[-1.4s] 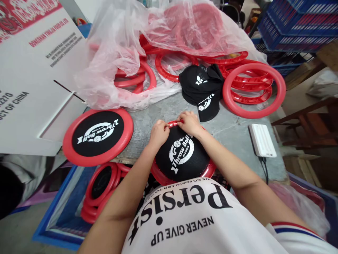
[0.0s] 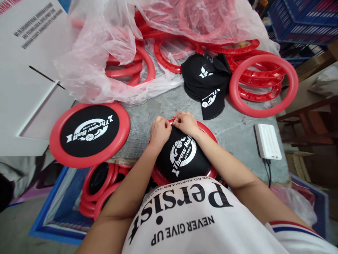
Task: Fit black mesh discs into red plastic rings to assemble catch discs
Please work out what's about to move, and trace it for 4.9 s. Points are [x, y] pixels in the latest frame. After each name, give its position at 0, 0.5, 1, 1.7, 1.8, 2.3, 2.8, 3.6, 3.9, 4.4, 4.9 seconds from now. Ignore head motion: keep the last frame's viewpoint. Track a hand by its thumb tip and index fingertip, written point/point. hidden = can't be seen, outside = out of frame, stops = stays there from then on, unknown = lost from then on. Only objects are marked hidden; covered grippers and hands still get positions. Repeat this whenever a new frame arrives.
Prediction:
red ring with black mesh disc: [184, 152] [182, 150] [175, 143] [171, 138] [171, 138] [172, 138] [175, 139] [181, 146] [183, 153] outside outside
red plastic cover ring: [264, 85] [264, 85] [267, 85] [275, 71] [310, 50] [270, 82] [204, 122] [182, 140] [183, 149] [165, 237] outside
left hand: [168, 124]/[169, 127] [150, 120]/[154, 119] [163, 151]/[166, 137] [160, 145]/[161, 135] [161, 145]/[161, 135] [157, 146]/[157, 139] [159, 159]/[156, 147] [153, 175]/[154, 165] [155, 171]/[149, 156] outside/[149, 226] outside
right hand: [175, 122]/[175, 126] [198, 115]/[195, 114] [243, 103]/[241, 100] [242, 97]/[245, 91] [255, 89]/[261, 79] outside [195, 163]/[198, 150] [183, 172]/[178, 158] [193, 181]/[182, 167] [203, 210]/[198, 203] [201, 234]/[217, 248]

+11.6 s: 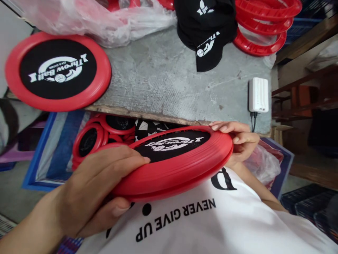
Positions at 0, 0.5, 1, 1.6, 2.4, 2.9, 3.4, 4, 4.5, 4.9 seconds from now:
red ring with black mesh disc: [169, 164] [169, 158] [124, 158] [123, 44] outside outside outside outside outside outside
red plastic cover ring: [169, 155] [169, 149] [123, 145] [118, 10] outside outside hidden outside outside outside
right hand: [217, 157]/[236, 145] [216, 169]/[219, 133] [174, 178]/[191, 111] unknown

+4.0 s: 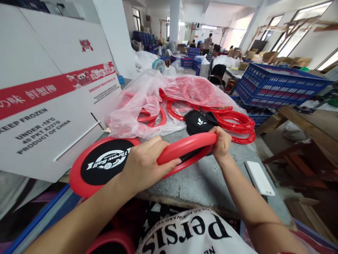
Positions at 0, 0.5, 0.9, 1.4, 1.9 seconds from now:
left hand: [179, 156]/[169, 151] [183, 157]/[174, 145] [184, 157]/[169, 154] [171, 157]/[163, 153] [172, 163]/[162, 151]
right hand: [220, 130]/[209, 138] [199, 145]/[200, 140] [211, 143]/[204, 142] [225, 131]/[211, 136] [239, 125]/[222, 133]

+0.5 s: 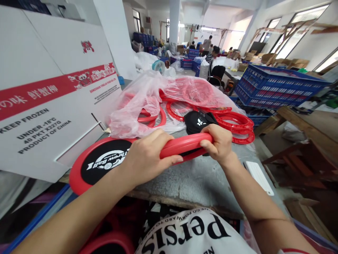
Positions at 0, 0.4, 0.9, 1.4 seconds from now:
red ring with black mesh disc: [186, 148] [187, 152] [181, 155] [187, 148]
left hand: [183, 156]/[174, 144] [184, 157]/[169, 154] [171, 156]/[163, 153] [172, 163]/[162, 150]
right hand: [198, 144]/[199, 139] [210, 143]/[203, 142] [224, 131]/[210, 136] [238, 124]/[221, 133]

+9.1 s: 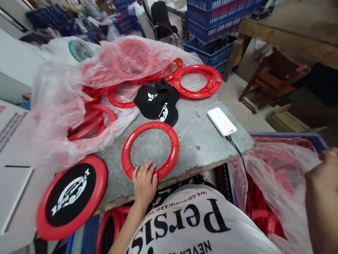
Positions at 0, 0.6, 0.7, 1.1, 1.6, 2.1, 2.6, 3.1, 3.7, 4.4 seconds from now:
red plastic base ring: [151, 151] [149, 159] [149, 159] [154, 151] [146, 154] [146, 154] [146, 154] [146, 154] [159, 150] [158, 150]
black mesh disc with white logo: [164, 113] [167, 113] [168, 110] [148, 81] [127, 161] [121, 153] [131, 176] [146, 171] [156, 145] [156, 143]
left hand: [154, 173]/[156, 166] [155, 180]/[156, 172] [155, 179]/[156, 171] [161, 171]/[163, 164] [119, 165]/[129, 140] [125, 160]/[127, 161] [127, 175]/[138, 150] [140, 156]/[140, 158] [147, 128]/[148, 127] [146, 128]/[148, 130]

